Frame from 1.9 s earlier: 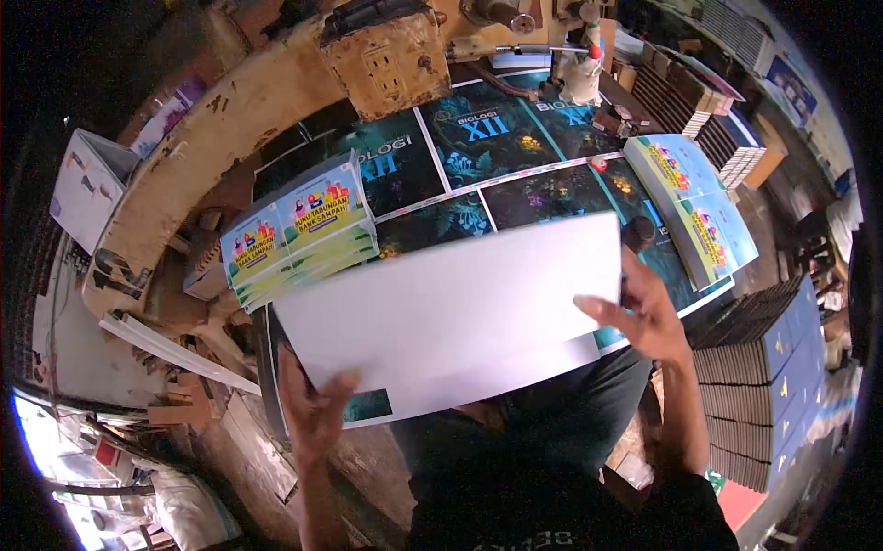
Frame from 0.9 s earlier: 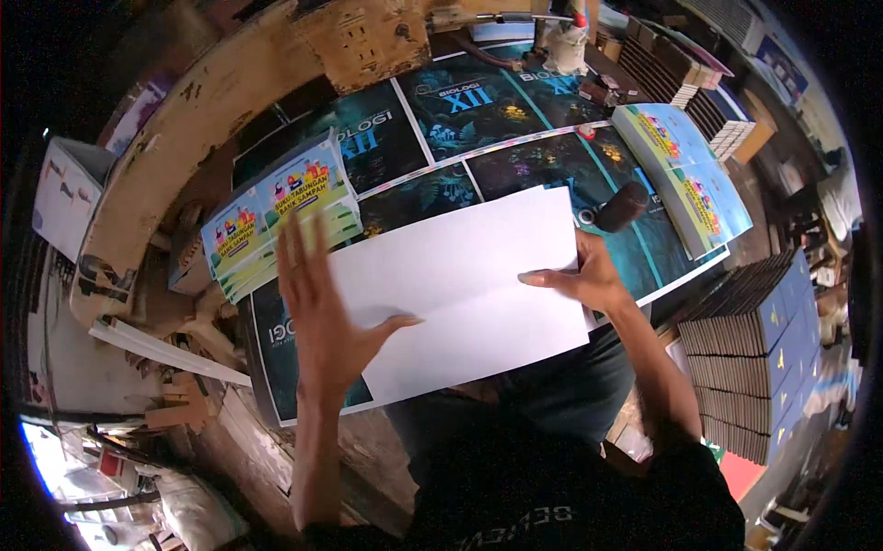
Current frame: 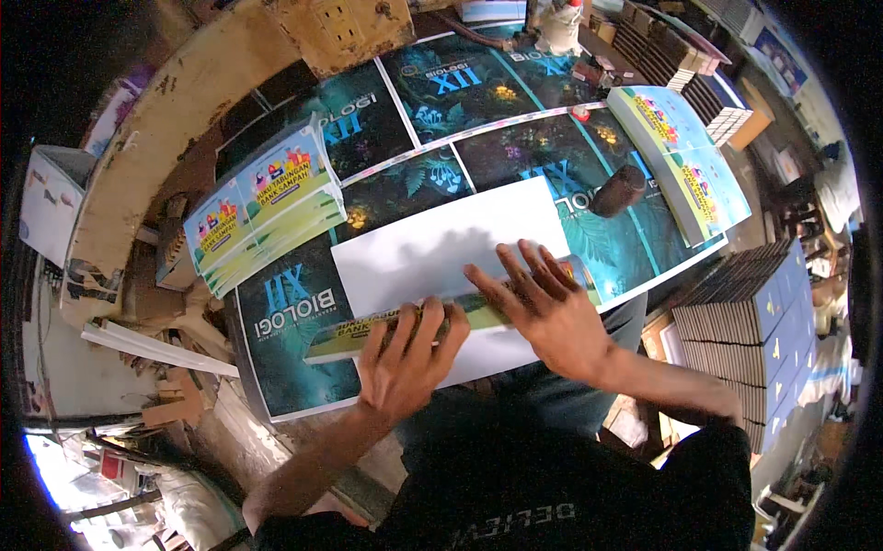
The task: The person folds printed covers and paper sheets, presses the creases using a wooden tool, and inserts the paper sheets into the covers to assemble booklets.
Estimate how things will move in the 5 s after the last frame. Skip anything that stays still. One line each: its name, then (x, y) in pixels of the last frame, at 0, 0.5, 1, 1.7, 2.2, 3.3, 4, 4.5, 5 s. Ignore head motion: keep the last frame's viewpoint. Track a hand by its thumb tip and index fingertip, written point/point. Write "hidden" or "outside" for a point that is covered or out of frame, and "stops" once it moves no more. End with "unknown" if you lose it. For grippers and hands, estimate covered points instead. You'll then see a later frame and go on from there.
bunch of printed covers with white backs: (453, 296) (454, 300) (464, 296) (448, 263) (440, 306) (458, 321) stops
left hand: (439, 337)/(446, 312) (422, 326)/(403, 281) (396, 341)/(325, 304) (344, 344)/(274, 309) (337, 349)/(302, 325) (352, 361)/(337, 354) (365, 362)/(338, 352) (420, 442)/(377, 366) (349, 338)/(316, 289)
right hand: (510, 310)/(475, 271) (508, 276)/(493, 250) (566, 289)/(586, 241) (578, 259)/(576, 255) (537, 307)/(550, 245) (557, 299)/(560, 281) (536, 303)/(538, 268) (540, 307)/(541, 275) (559, 296)/(560, 267)

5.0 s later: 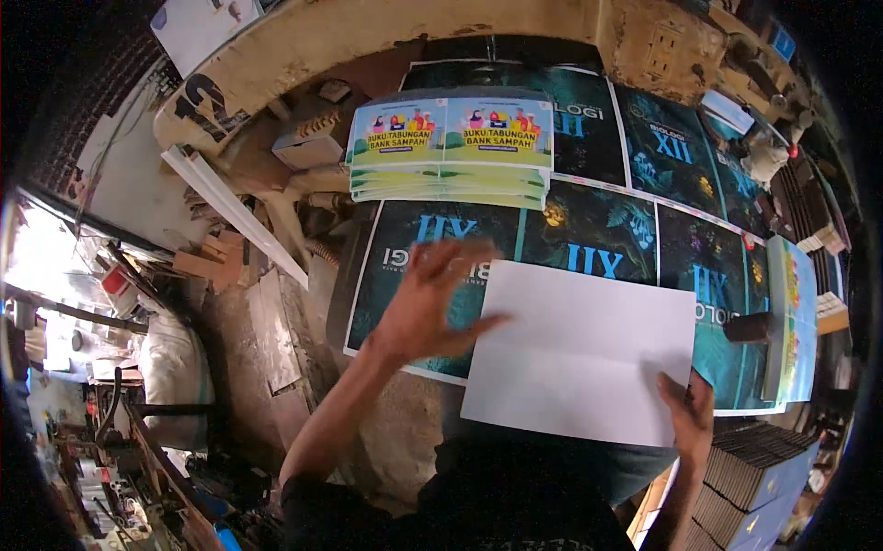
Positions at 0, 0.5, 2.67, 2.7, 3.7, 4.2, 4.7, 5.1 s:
bunch of printed covers with white backs: (579, 353) (564, 342) (564, 342) (564, 342) (591, 360) (590, 356) (589, 357) (595, 362)
left hand: (493, 322)/(491, 258) (328, 166)/(340, 163) (336, 170)/(347, 160) (336, 170)/(348, 161) (454, 421)/(491, 358) (452, 411)/(489, 359) (461, 389)/(475, 352) (472, 362)/(465, 331)
right hand: (667, 383)/(677, 359) (644, 245)/(648, 241) (532, 124)/(553, 127) (541, 131)/(561, 133) (635, 457)/(663, 382) (655, 435)/(660, 382) (660, 422)/(661, 378) (661, 401)/(669, 371)

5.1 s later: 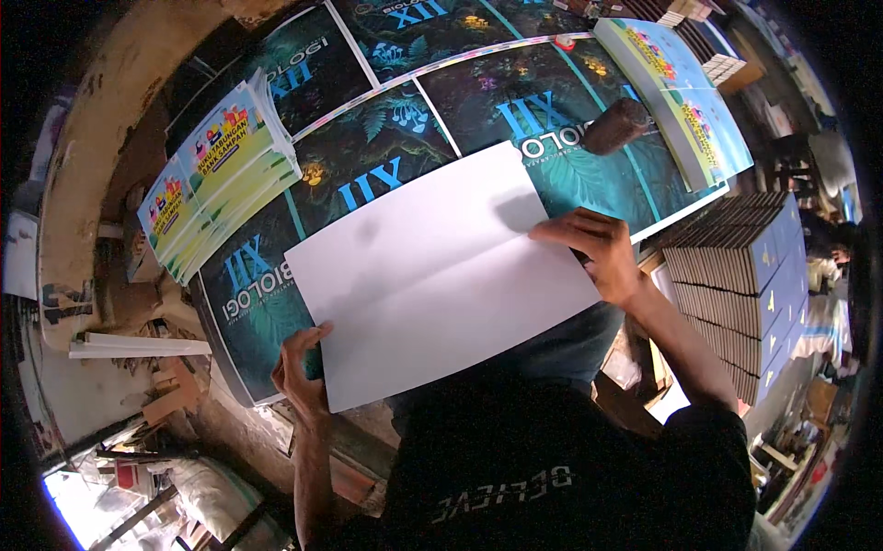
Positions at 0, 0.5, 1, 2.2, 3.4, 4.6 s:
bunch of printed covers with white backs: (441, 278) (408, 242) (398, 236) (401, 234) (395, 225) (405, 236)
dark wooden pressing tool: (614, 127) (614, 127) (614, 127) (607, 145) (454, 238) (547, 213)
left hand: (342, 348)/(314, 329) (332, 311)/(289, 286) (337, 282)/(268, 211) (367, 176)/(335, 143) (410, 183)/(373, 137) (474, 159)/(441, 117)
right hand: (556, 266)/(540, 232) (503, 228)/(541, 189) (492, 219)/(519, 164) (634, 43)/(632, 124) (405, 184)/(445, 228) (534, 133)/(563, 212)

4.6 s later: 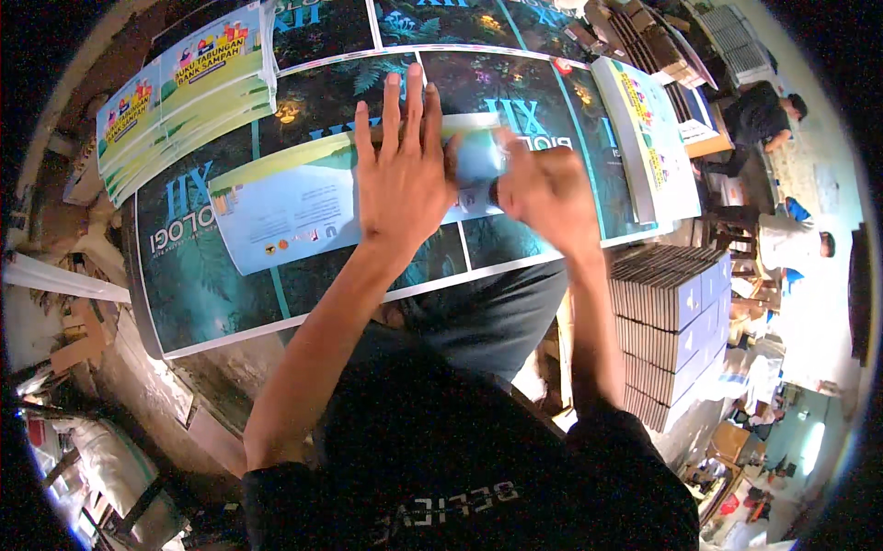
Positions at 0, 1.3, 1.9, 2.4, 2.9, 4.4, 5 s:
bunch of printed covers with white backs: (359, 196) (352, 178) (294, 201) (362, 176) (354, 193) (365, 200) (356, 204)
dark wooden pressing tool: (513, 196) (348, 204) (260, 236) (202, 283) (283, 181) (516, 76) (516, 76)
left hand: (445, 139)/(428, 91) (458, 129)/(420, 80) (337, 153)/(323, 92) (408, 138)/(365, 103) (390, 159)/(361, 123) (225, 309)/(225, 250) (263, 236)/(231, 195)
right hand: (522, 122)/(526, 201) (320, 188)/(328, 127) (234, 232)/(248, 202) (173, 245)/(218, 251) (213, 178)/(274, 187) (552, 216)/(573, 185) (481, 230)/(502, 201)

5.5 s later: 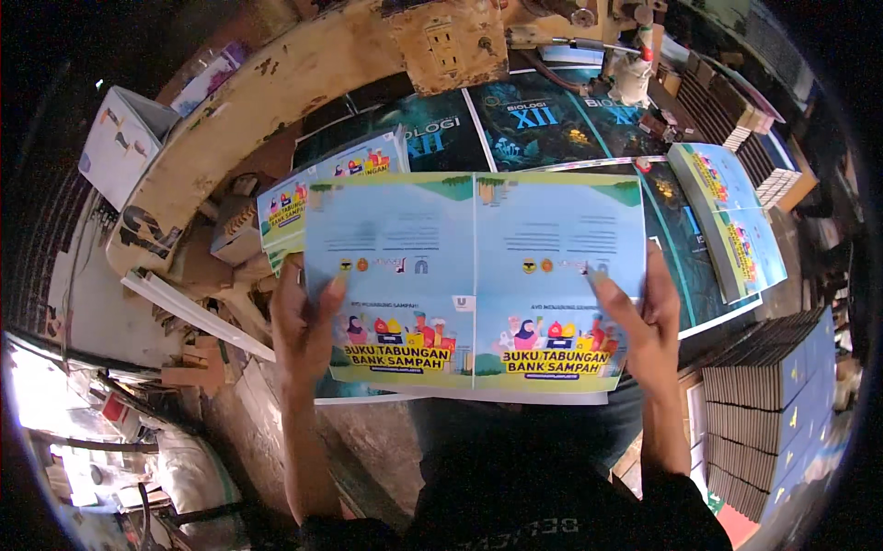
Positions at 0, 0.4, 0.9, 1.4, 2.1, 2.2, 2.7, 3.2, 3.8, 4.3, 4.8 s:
bunch of printed covers with white backs: (475, 282) (443, 267) (329, 194) hidden hidden hidden hidden hidden hidden hidden hidden
single printed cover sheet: (469, 397) (469, 397) (486, 309) (704, 162) (587, 123) (544, 126) (575, 126) stops
thick stack of printed covers: (310, 179) (310, 179) (310, 179) (310, 179) (310, 179) (310, 179) (336, 189) (334, 189) (307, 325) (299, 360) (251, 303)
left hand: (338, 280)/(320, 256) (326, 319)/(349, 280) (296, 218)/(297, 209) (294, 251)/(314, 256) (324, 243)/(313, 248) (290, 257)/(268, 264) (287, 215)/(283, 229) (272, 217)/(282, 227) (245, 366)/(259, 354) (257, 418)/(263, 399) (235, 322)/(229, 315)
right hand: (606, 285)/(619, 242) (550, 260)/(561, 228) (556, 398)/(537, 345) (740, 275)/(729, 268) (637, 140)/(635, 139) (622, 129)/(626, 135) (448, 174)/(470, 164) (377, 189)/(410, 187) (379, 337)/(425, 324) (403, 374)/(442, 355) (395, 348)/(414, 328)

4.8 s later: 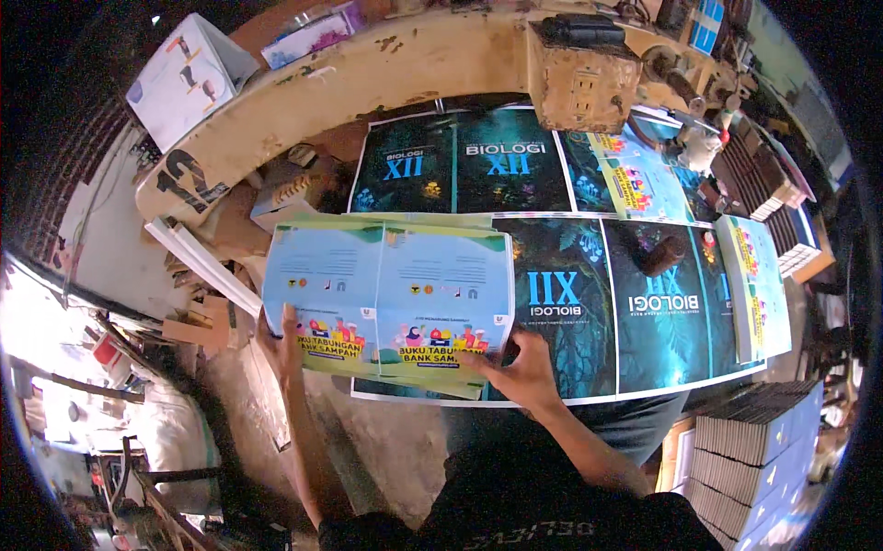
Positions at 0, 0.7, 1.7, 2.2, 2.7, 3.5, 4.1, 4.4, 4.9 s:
thick stack of printed covers: (384, 306) (444, 302) (388, 308) (392, 308) (380, 318) (379, 308) (385, 307) (384, 312) (391, 304)
left hand: (289, 302)/(277, 291) (286, 290)/(286, 285) (254, 330)/(252, 321) (271, 341)/(269, 335) (259, 365)/(257, 355) (266, 352)/(264, 330) (267, 338)/(267, 330) (266, 342)/(264, 329) (280, 323)/(277, 314)
right hand: (465, 357)/(482, 340) (415, 404)/(482, 321) (420, 405)/(428, 335) (426, 401)/(462, 332) (416, 425)/(416, 358) (416, 414)/(435, 343) (454, 384)/(488, 325) (482, 372)/(508, 323) (472, 368)/(504, 315)

